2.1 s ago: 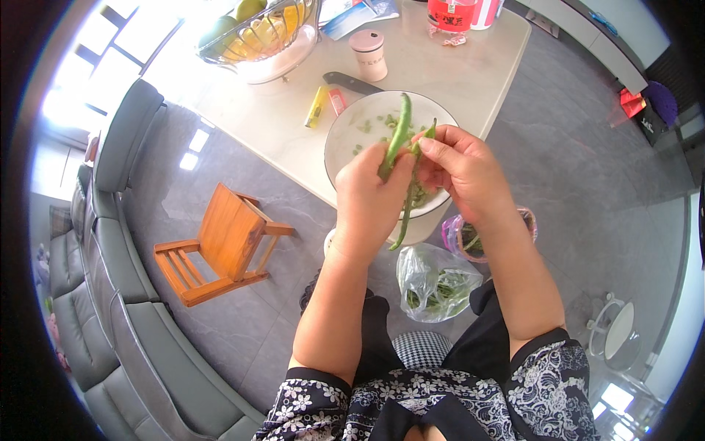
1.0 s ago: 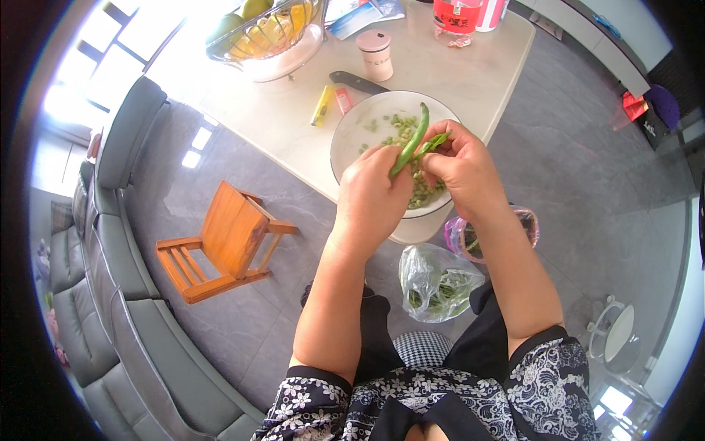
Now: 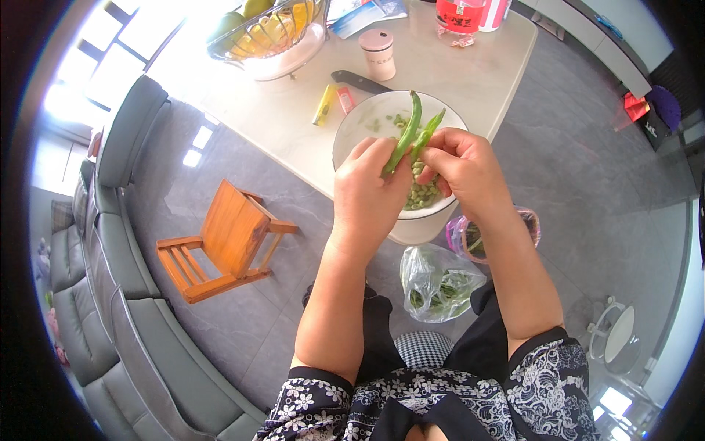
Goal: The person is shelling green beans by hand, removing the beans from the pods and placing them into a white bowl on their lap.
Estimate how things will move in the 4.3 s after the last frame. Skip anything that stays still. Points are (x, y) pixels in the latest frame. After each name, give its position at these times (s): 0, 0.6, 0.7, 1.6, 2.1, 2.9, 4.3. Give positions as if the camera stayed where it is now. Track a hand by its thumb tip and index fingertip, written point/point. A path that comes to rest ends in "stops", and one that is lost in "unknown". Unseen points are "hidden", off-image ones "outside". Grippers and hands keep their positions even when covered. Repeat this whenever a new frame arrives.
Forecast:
long green bean pod: (418, 149) (417, 155) (417, 155) (419, 153) (415, 163) (427, 150) (415, 145)
long green bean pod: (393, 161) (383, 160) (383, 161) (393, 162) (390, 164) (400, 161) (378, 147)

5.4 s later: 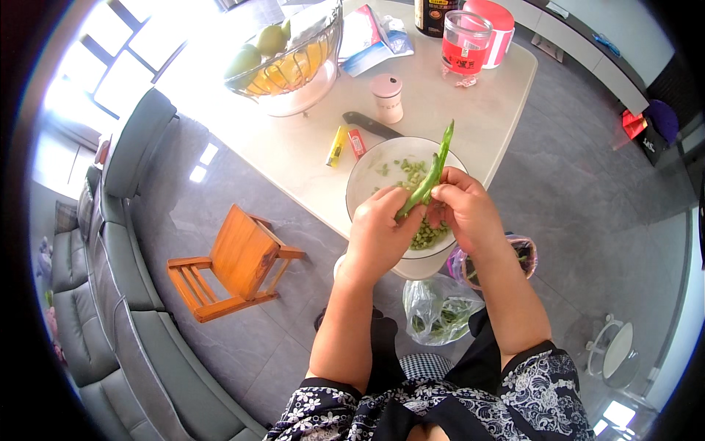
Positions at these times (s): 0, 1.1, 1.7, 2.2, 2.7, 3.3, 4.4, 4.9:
long green bean pod: (431, 184) (427, 174) (438, 173) (442, 171) (437, 174) (438, 168) (446, 171) (426, 166)
long green bean pod: (408, 206) (398, 203) (404, 201) (408, 206) (400, 205) (403, 209) (399, 207) (396, 196)
left hand: (420, 208)/(407, 209) (410, 207)/(408, 192) (413, 203)/(409, 199) (414, 207)/(409, 204) (408, 206)/(406, 200) (410, 206)/(408, 197) (403, 210)/(402, 204) (405, 203)/(399, 195)
right hand: (435, 190)/(426, 184) (424, 192)/(421, 189) (429, 194)/(428, 183) (431, 201)/(431, 188) (432, 194)/(428, 186) (424, 201)/(420, 192) (428, 200)/(422, 190) (427, 197)/(417, 187)

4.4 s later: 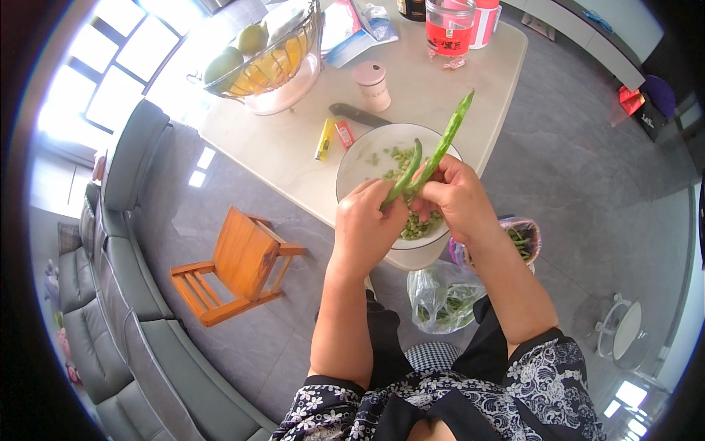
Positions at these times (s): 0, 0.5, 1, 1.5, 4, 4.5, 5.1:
long green bean pod: (438, 154) (417, 152) (456, 136) (476, 123) hidden (469, 154) (428, 162)
long green bean pod: (392, 195) (389, 185) (387, 231) (452, 133) hidden (394, 170) (383, 173)
left hand: (397, 198)/(395, 192) (398, 191)/(392, 183) (434, 182)/(427, 176) (449, 172)/(443, 175) (436, 169)/(445, 178) (402, 172)/(402, 177) (399, 184)/(394, 180)
right hand: (421, 186)/(414, 176) (420, 183)/(410, 173) (454, 166)/(445, 147) (490, 132)/(477, 120) (453, 158)/(443, 149) (431, 177)/(425, 170) (441, 158)/(428, 150)

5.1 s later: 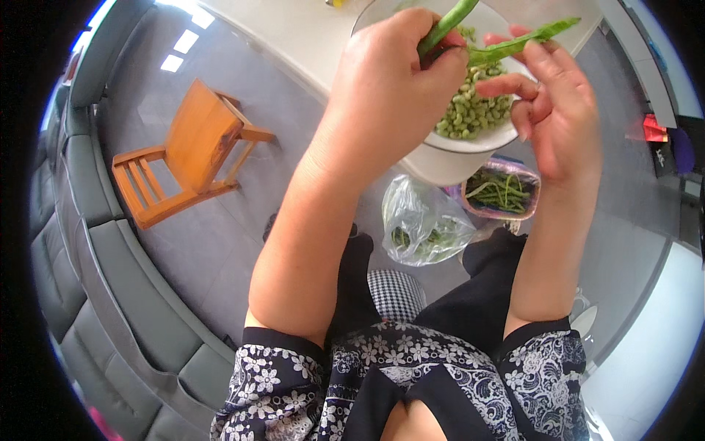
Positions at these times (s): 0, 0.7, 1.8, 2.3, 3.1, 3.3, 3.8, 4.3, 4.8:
long green bean pod: (509, 47) (564, 154) hidden hidden hidden hidden hidden hidden hidden
long green bean pod: (436, 35) (488, 125) (514, 220) (546, 216) (556, 143) (549, 94) (546, 69) (525, 70) (514, 58)
left hand: (457, 57)/(448, 51) (507, 147)/(494, 114) (496, 232)/(494, 234) (528, 231)/(526, 232) (547, 155)/(545, 167) (536, 111)/(533, 92) (527, 70)/(525, 74) (504, 62)/(502, 63) (497, 55)/(493, 54)
right hand: (531, 51)/(508, 36) (602, 145)/(581, 123) (516, 226)/(509, 222) (549, 220)/(541, 215) (564, 151)/(561, 147) (546, 113)/(538, 117) (544, 76)/(533, 83) (539, 81)/(531, 80) (520, 73)/(513, 72)

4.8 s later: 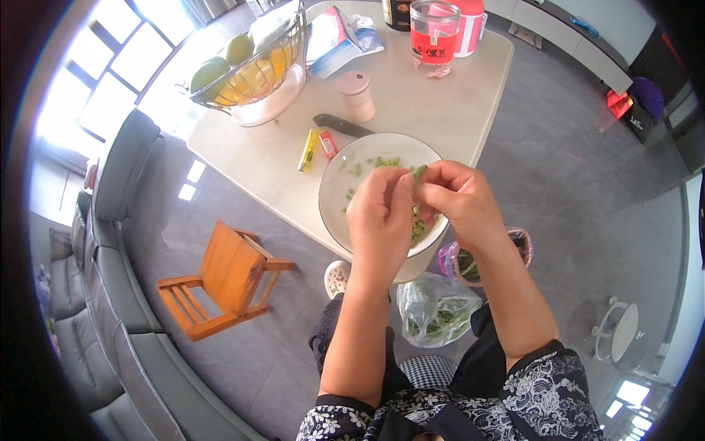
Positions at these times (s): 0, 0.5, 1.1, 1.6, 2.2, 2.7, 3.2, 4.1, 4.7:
long green bean pod: (416, 176) (418, 179) (406, 184) (399, 188) (393, 195) (386, 200) (386, 198) (376, 207) (389, 199)
left hand: (405, 181)/(404, 180) (403, 181)/(402, 179) (391, 185)/(395, 181) (387, 185)/(389, 181) (387, 205)/(387, 194) stops
right hand: (423, 187)/(418, 188) (427, 181)/(420, 180) (418, 180)/(413, 176) (412, 188)/(410, 181) (414, 191)/(407, 184) (411, 200)/(407, 188) (414, 196)/(419, 184) (407, 201)/(404, 192) (411, 191)/(409, 170)

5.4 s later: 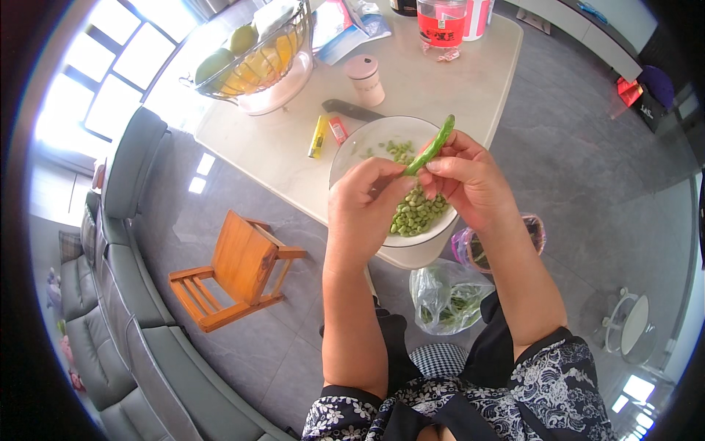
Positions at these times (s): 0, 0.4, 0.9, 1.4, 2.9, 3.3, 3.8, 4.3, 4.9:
left hand: (404, 180)/(399, 173) (414, 180)/(410, 178) (406, 166)/(413, 170) (398, 175)/(397, 171) (394, 174)/(390, 172) (391, 174)/(388, 172) (401, 180)/(401, 176) (391, 185)/(388, 175) (401, 182)/(401, 178)
right hand: (434, 161)/(429, 148) (434, 161)/(433, 148) (435, 166)/(428, 153) (428, 158)/(416, 156) (418, 167)/(411, 158) (411, 174)/(409, 163) (417, 172)/(409, 164) (422, 170)/(415, 158) (418, 171)/(411, 157)

